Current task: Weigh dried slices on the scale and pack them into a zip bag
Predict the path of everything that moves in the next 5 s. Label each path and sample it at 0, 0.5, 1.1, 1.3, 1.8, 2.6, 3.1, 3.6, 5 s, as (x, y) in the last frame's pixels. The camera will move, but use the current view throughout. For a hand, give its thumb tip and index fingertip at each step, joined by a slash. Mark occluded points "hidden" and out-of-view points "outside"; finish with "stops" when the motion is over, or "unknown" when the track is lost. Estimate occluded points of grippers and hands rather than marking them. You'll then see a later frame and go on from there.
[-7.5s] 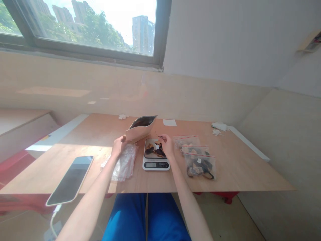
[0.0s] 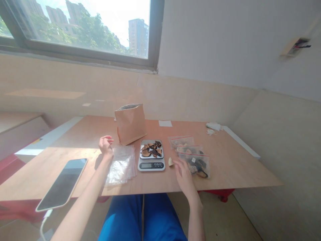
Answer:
clear zip bag with red seal: hidden (120, 167) (117, 165) (122, 166) (135, 160) (133, 160) (135, 162) (136, 164) (132, 161)
bunch of dried slices: (151, 149) (151, 149) (151, 149) (151, 149) (151, 149) (151, 149) (151, 149) (151, 149) (144, 152)
left hand: (106, 137)/(116, 137) (125, 143)/(122, 152) (129, 164)/(128, 170) (135, 165)/(132, 173) (141, 168)/(143, 172) (127, 151)/(123, 161) (131, 151)/(129, 161) (132, 153)/(129, 165) (123, 154)/(124, 164)
right hand: (177, 165)/(172, 161) (174, 162)/(164, 168) (160, 167)/(153, 173) (144, 166)/(139, 168) (142, 162)/(139, 166) (156, 158)/(152, 154) (156, 159)/(154, 157) (156, 158)/(153, 157) (140, 157)/(139, 148)

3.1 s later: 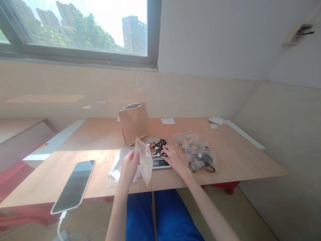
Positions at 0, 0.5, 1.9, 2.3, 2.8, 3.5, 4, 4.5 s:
bunch of dried slices: (157, 147) (157, 147) (152, 150) (152, 150) (156, 149) (149, 153) (149, 158) (148, 158)
left hand: (139, 150)/(138, 160) (139, 152)/(138, 164) (131, 153)/(133, 163) (131, 154)/(133, 163) (131, 153)/(134, 149) (135, 154)/(137, 149) (135, 154)/(139, 151) (134, 155)/(135, 148)
right hand: (163, 156)/(160, 155) (162, 155)/(160, 155) (147, 155)/(145, 147) (149, 154)/(147, 150) (156, 149)/(151, 148) (148, 153)/(142, 143) (143, 161)/(138, 158) (146, 161)/(138, 154)

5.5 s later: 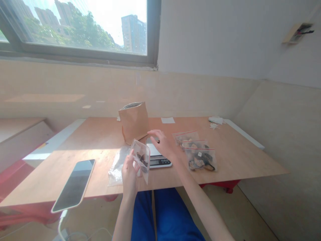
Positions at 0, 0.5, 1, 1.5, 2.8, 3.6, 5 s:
clear zip bag with red seal: (142, 158) (141, 159) (145, 160) (151, 166) (156, 169) (165, 169) (163, 171)
bunch of dried slices: (142, 161) (142, 160) (146, 165) (154, 167) (156, 174) (165, 173) (163, 175)
left hand: (132, 154)/(135, 150) (131, 155)/(135, 154) (136, 154)/(138, 152) (141, 156)/(143, 152) (138, 159)/(138, 160) (147, 159)/(148, 159) (149, 164)/(148, 164)
right hand: (152, 139)/(147, 134) (158, 143)/(155, 144) (152, 143)/(149, 142) (144, 153)/(138, 153) (176, 155)/(167, 158) (188, 156)/(180, 160) (181, 157)/(178, 160)

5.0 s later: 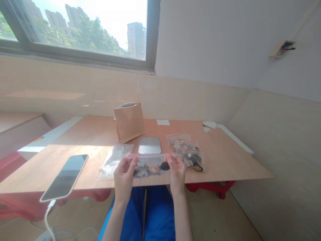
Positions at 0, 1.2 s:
left hand: (137, 158)/(137, 160) (146, 161)/(147, 163)
right hand: (168, 154)/(166, 157) (160, 159)/(159, 159)

